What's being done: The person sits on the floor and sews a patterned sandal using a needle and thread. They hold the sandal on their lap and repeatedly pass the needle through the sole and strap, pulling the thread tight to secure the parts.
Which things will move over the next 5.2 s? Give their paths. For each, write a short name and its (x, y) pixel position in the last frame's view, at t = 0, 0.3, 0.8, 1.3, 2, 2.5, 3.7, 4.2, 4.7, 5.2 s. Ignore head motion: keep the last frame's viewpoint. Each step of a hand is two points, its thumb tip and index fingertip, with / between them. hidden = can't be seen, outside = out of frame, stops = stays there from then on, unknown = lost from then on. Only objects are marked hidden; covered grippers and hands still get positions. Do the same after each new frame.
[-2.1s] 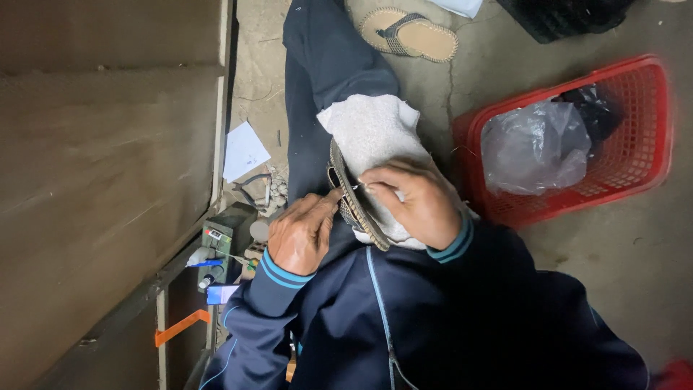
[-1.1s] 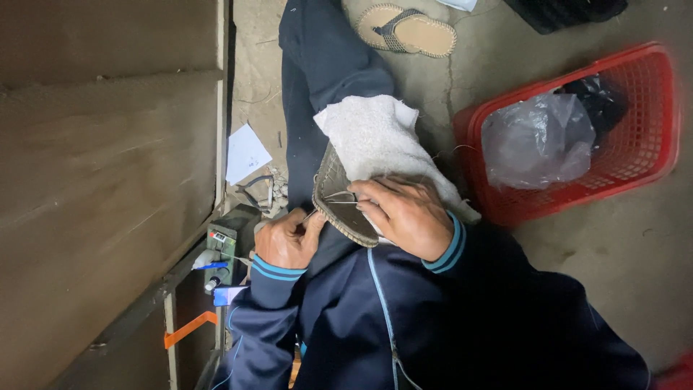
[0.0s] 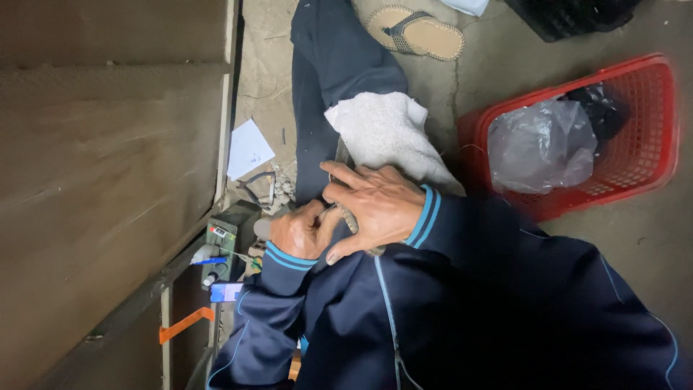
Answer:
tan sandal with patterned strap: (349, 208) (356, 201) (354, 197) (361, 194) (357, 198) (374, 190) (370, 191) (382, 181) (393, 177) (413, 176)
sewing awl needle: (327, 209) (286, 221) (324, 205) (337, 207) (325, 208) (322, 220) (362, 226) (381, 219) (395, 216) (353, 187)
white thread: (326, 203) (321, 205) (335, 199) (463, 184) (365, 191) (382, 187) (398, 182) (313, 204) (319, 201) (398, 176)
left hand: (340, 208)/(319, 226) (296, 225)/(276, 239) (317, 206)/(324, 229) (347, 205)/(349, 204) (330, 206)/(322, 202) (326, 226)/(325, 223) (362, 217)/(372, 202) (379, 204)/(390, 195) (390, 199)/(401, 189) (354, 203)/(356, 180)
right hand: (331, 263)/(334, 203) (335, 223)/(333, 176) (422, 258)/(404, 254) (570, 190)/(591, 226) (412, 212)/(403, 190) (432, 191)/(437, 189) (431, 177)/(433, 179) (420, 218)/(411, 166) (418, 206)/(440, 211) (463, 175)/(459, 182)

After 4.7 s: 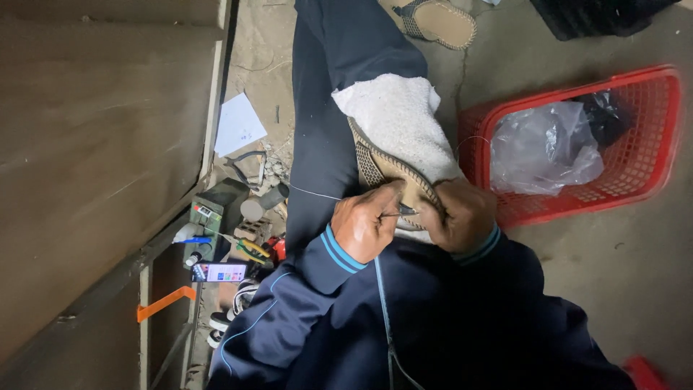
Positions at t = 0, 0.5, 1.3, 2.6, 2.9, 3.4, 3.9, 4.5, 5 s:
tan sandal with patterned strap: (394, 173) (414, 173) (407, 157) (368, 168) (374, 166) (373, 164) (346, 187) stops
sewing awl needle: (394, 214) (352, 182) (426, 160) (361, 177) (352, 178) (339, 181) (327, 183) (342, 171) (340, 173)
white thread: (315, 194) (400, 173) (435, 154) (323, 180) (337, 175) (359, 168) (381, 161) (356, 168) (350, 181)
left hand: (390, 197)/(403, 187) (352, 198)/(356, 174) (411, 189)/(425, 172) (341, 199)/(362, 182) (347, 187)/(371, 176) (363, 176)/(386, 162) (320, 187)/(329, 184) (332, 179)/(334, 178) (332, 182)/(333, 179)
right hand: (417, 205)/(439, 210) (466, 176)/(460, 183) (433, 166)/(436, 155) (375, 190)/(385, 176) (376, 190)/(390, 175) (381, 185)/(393, 166) (428, 165)/(429, 147) (368, 192)/(362, 181) (356, 194)/(359, 196)

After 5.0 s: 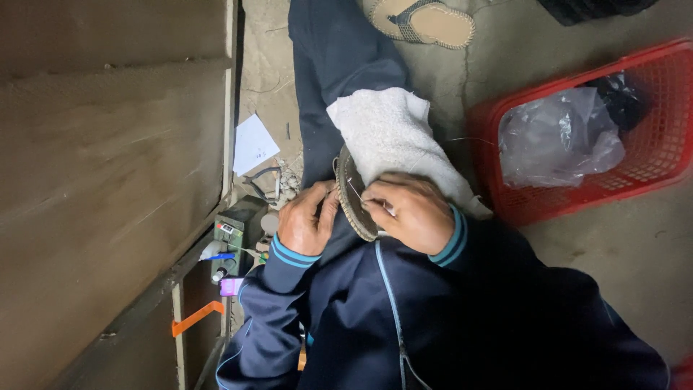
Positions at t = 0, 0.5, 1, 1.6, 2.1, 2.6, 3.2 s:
tan sandal with patterned strap: (354, 194) (359, 194) (364, 196) (356, 201) (356, 201) (360, 196) (377, 193)
sewing awl needle: (345, 182) (354, 183) (349, 195) (312, 210) (323, 215) (339, 222) (353, 192)
white thread: (355, 190) (361, 180) (366, 189) (349, 195) (327, 202) (345, 184) (354, 181)
left hand: (338, 191)/(340, 189) (346, 191)/(346, 194) (353, 196)/(353, 197) (322, 215)/(303, 224) (332, 214)/(334, 224) (355, 213)/(358, 207) (359, 190)/(357, 189)
right hand: (362, 202)/(365, 203) (370, 178)/(360, 174) (378, 198)/(356, 176) (385, 190)/(370, 185) (404, 261)/(394, 268) (366, 224)/(372, 189) (386, 217)/(421, 223)

